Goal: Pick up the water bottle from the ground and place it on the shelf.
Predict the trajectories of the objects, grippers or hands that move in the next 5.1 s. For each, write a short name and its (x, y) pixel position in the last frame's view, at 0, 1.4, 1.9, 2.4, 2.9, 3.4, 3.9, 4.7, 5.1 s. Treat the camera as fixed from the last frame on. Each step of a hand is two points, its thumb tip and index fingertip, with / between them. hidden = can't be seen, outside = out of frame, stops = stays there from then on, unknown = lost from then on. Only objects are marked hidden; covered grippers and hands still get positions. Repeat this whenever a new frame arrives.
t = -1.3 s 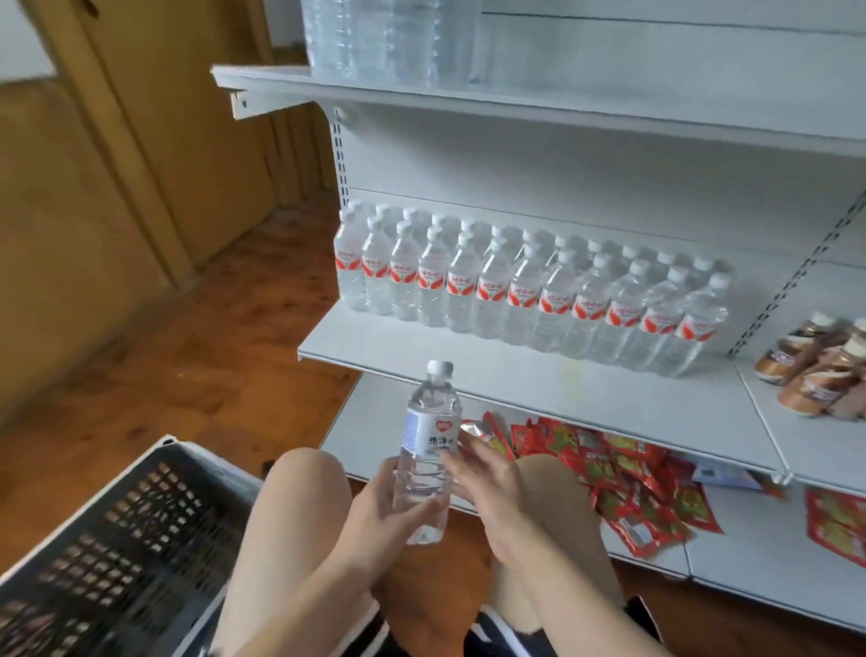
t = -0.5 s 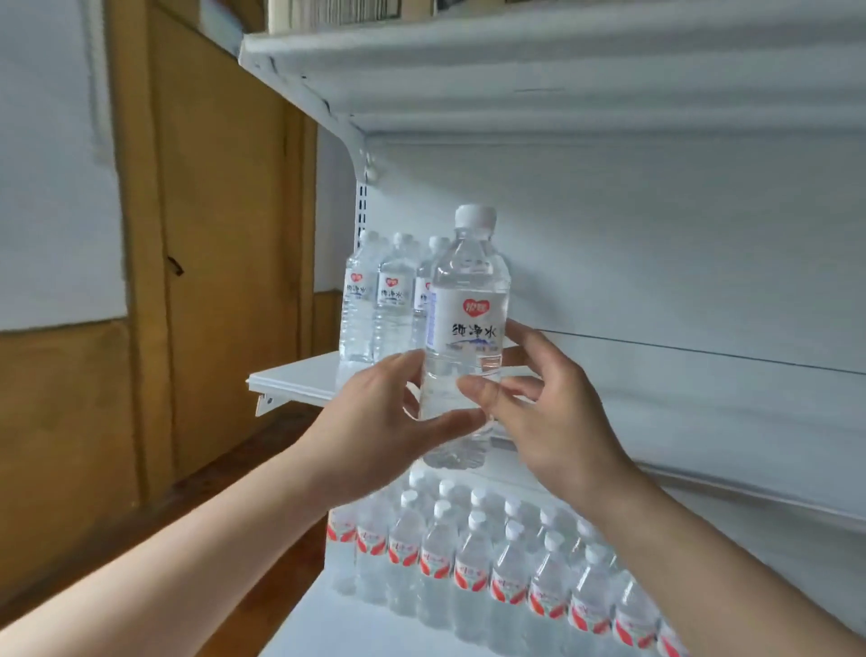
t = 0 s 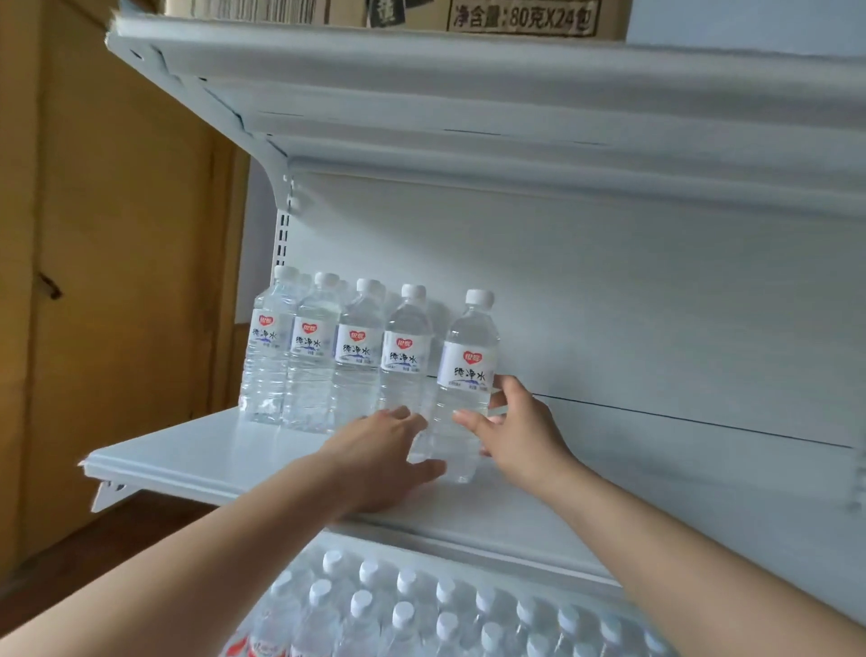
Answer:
left hand: (447, 462)/(424, 431) outside outside unknown
right hand: (454, 412)/(472, 386) outside outside unknown

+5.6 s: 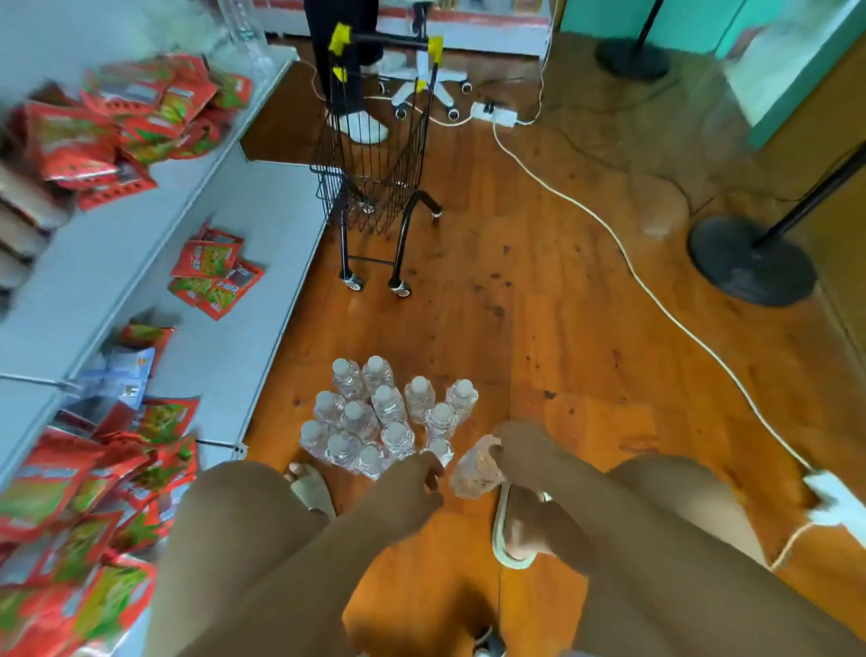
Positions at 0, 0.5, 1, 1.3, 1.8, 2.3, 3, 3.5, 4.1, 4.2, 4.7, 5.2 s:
clear water bottle with white label: (476, 467) outside outside outside outside hidden hidden hidden hidden hidden hidden hidden
left hand: (436, 489)/(439, 476) (435, 633)/(407, 545) outside outside outside outside unknown
right hand: (498, 442)/(500, 439) (514, 519)/(502, 520) (350, 569)/(391, 499) outside/(210, 575) outside outside unknown

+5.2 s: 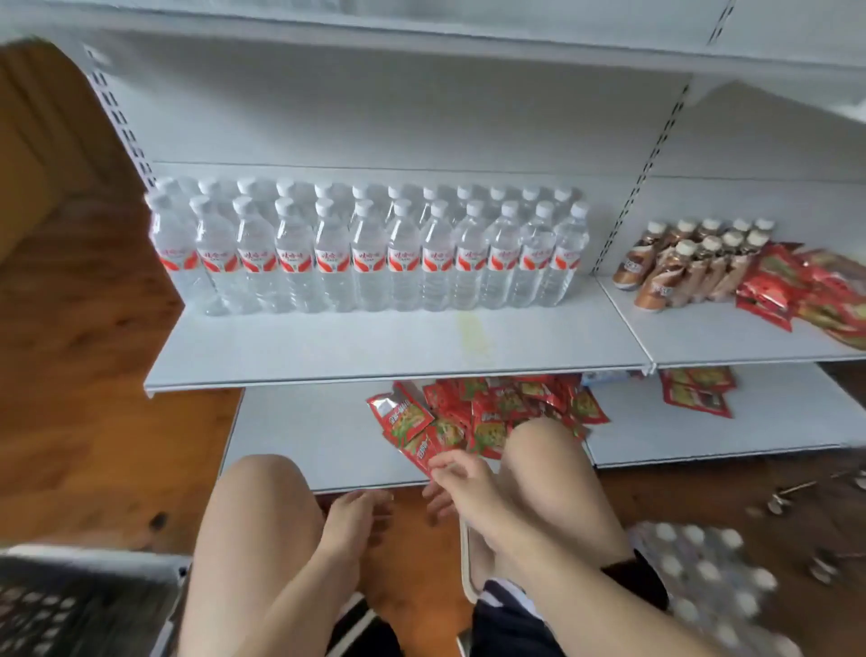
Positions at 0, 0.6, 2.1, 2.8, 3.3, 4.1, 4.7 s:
clear water bottle with white label: outside outside outside outside outside (755, 653) (555, 526)
left hand: (386, 496)/(396, 497) (522, 524)/(527, 531) outside outside outside outside (560, 601)/(541, 583)
right hand: (436, 472)/(428, 468) (571, 535)/(566, 525) outside outside outside (794, 608)/(763, 607) (537, 488)/(550, 479)

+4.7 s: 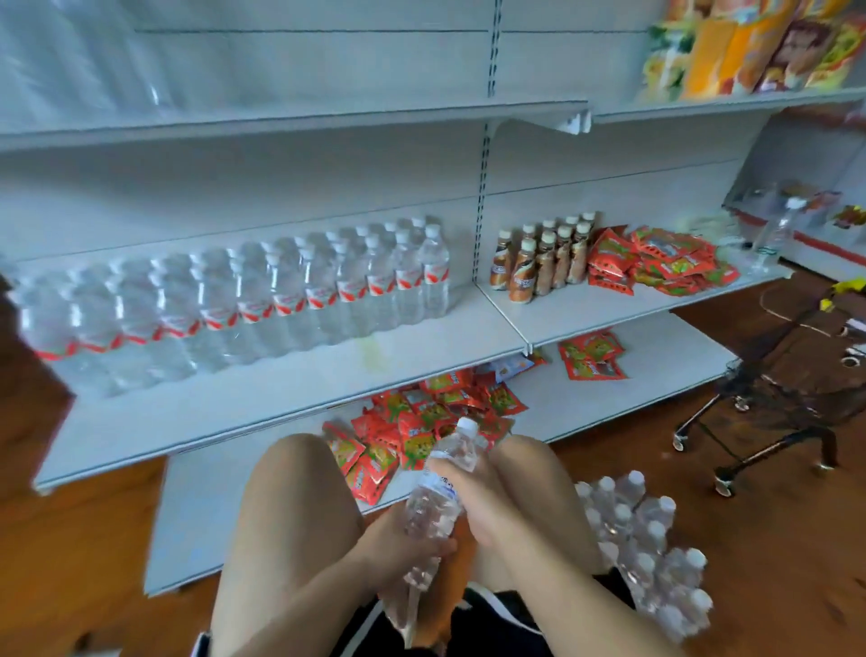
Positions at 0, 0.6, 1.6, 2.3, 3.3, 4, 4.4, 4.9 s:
clear water bottle with white label: (440, 490) (342, 497) (118, 12) outside outside hidden hidden hidden
left hand: (452, 552)/(434, 541) (373, 549)/(349, 539) (140, 83)/(161, 79) (160, 19)/(158, 32) (103, 16)/(118, 34) (330, 496)/(336, 502) (399, 492)/(407, 497) (504, 506)/(511, 516)
right hand: (423, 464)/(442, 456) (326, 484)/(341, 470) (140, 155)/(120, 2) (165, 78)/(164, 14) (148, 74)/(153, 80) (370, 467)/(359, 469) (416, 479)/(409, 475) (540, 519)/(538, 500)

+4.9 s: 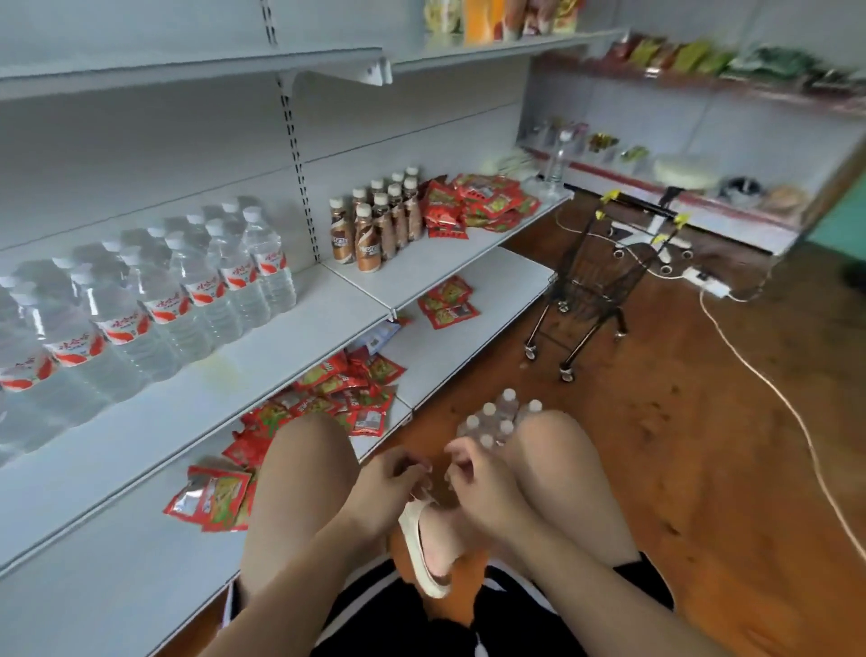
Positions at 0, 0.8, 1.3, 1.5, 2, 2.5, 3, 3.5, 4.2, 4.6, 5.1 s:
clear water bottle with white label: hidden hidden hidden hidden hidden (558, 479) (610, 452) (552, 442) (405, 467) (317, 501) (74, 488)
left hand: (418, 472)/(427, 478) (563, 497)/(568, 507) (565, 519)/(578, 521) (580, 465)/(583, 473) (537, 488)/(531, 482) (545, 492)/(544, 483) (591, 510)/(587, 457) (543, 471)/(543, 468) (423, 498)/(426, 498) (342, 516)/(345, 516) (139, 534)/(94, 503)
right hand: (453, 468)/(445, 452) (582, 529)/(581, 523) (600, 503)/(597, 499) (591, 456)/(586, 458) (559, 486)/(565, 478) (563, 477)/(565, 479) (640, 407)/(665, 444) (566, 444)/(538, 447) (412, 450)/(402, 473) (323, 483)/(315, 504) (107, 496)/(76, 463)

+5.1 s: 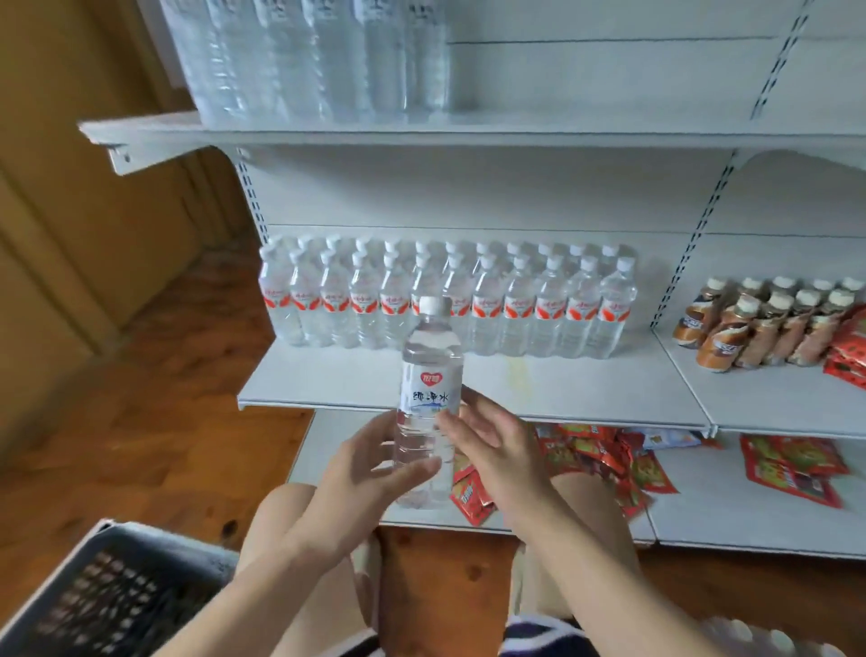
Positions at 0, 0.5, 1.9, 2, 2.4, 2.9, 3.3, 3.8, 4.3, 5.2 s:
clear water bottle with white label: (429, 402) (442, 43) outside outside outside hidden hidden hidden hidden hidden
left hand: (438, 461)/(428, 419) (453, 134)/(446, 89) (381, 73)/(394, 58) (378, 138)/(390, 110) (421, 438)/(431, 429) (463, 538)/(474, 545) (557, 558)/(567, 564) outside outside outside
right hand: (439, 421)/(438, 388) (447, 85)/(447, 33) (424, 74)/(435, 73) (449, 119)/(435, 108) (482, 431)/(467, 425) (492, 522)/(480, 518) (594, 570)/(580, 556) outside outside outside

